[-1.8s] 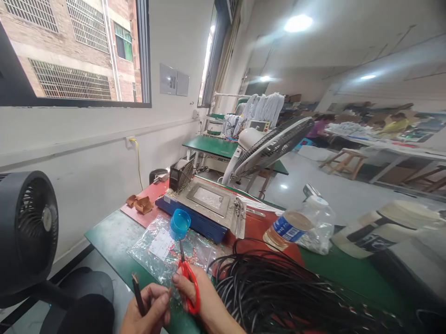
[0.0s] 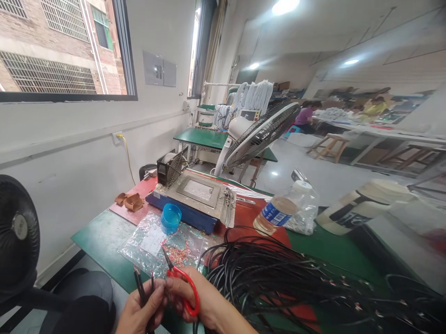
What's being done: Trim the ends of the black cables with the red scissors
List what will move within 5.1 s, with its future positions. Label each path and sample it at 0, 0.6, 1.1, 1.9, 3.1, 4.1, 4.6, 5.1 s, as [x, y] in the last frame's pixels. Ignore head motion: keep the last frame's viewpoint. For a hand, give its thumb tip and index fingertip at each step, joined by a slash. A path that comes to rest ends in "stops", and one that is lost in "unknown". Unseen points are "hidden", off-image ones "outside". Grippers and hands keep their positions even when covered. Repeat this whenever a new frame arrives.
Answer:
left hand: [164, 284]/[167, 291] [165, 286]/[169, 300] [161, 282]/[165, 292] [163, 286]/[164, 286] [165, 289]/[166, 302] [165, 288]/[166, 297] [163, 286]/[165, 294] [162, 285]/[164, 289]
right hand: [165, 281]/[170, 299] [169, 271]/[170, 306] [166, 280]/[171, 296] [168, 278]/[174, 292] [168, 281]/[173, 296] [170, 278]/[173, 295] [169, 280]/[174, 297] [162, 294]/[173, 293]

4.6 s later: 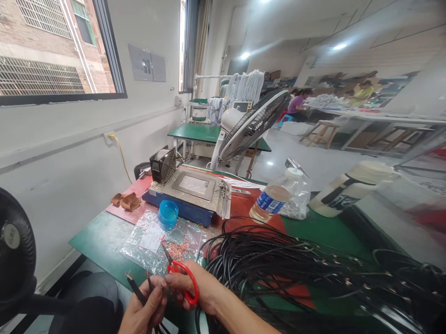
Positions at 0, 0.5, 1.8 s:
right hand: [167, 276]/[174, 291] [162, 289]/[173, 287] [165, 273]/[173, 284]

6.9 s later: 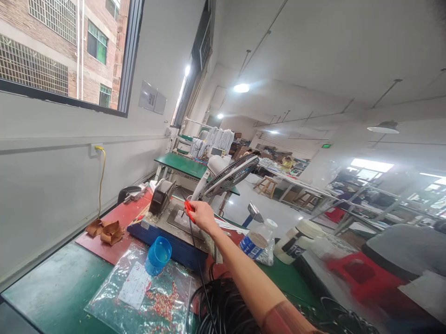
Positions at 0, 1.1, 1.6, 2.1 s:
red scissors: [189, 207] [186, 242] [179, 269] outside
single black cable: [199, 264] [184, 293] [177, 319] outside
right hand: [187, 210]/[188, 214] [179, 238]/[177, 242] [178, 262]/[180, 276] outside

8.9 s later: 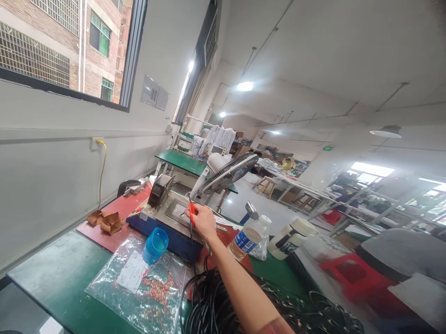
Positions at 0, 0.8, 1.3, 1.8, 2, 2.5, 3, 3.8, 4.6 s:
red scissors: [192, 211] [183, 240] [209, 257] [192, 297] [183, 320] [180, 326] outside [189, 314] [187, 317]
single black cable: [186, 267] [175, 297] [190, 296] hidden hidden hidden hidden hidden hidden
bunch of black cables: hidden hidden hidden outside outside outside [119, 332] [144, 332] outside
right hand: [188, 211]/[189, 214] [177, 234]/[176, 239] [205, 251]/[205, 258] unknown

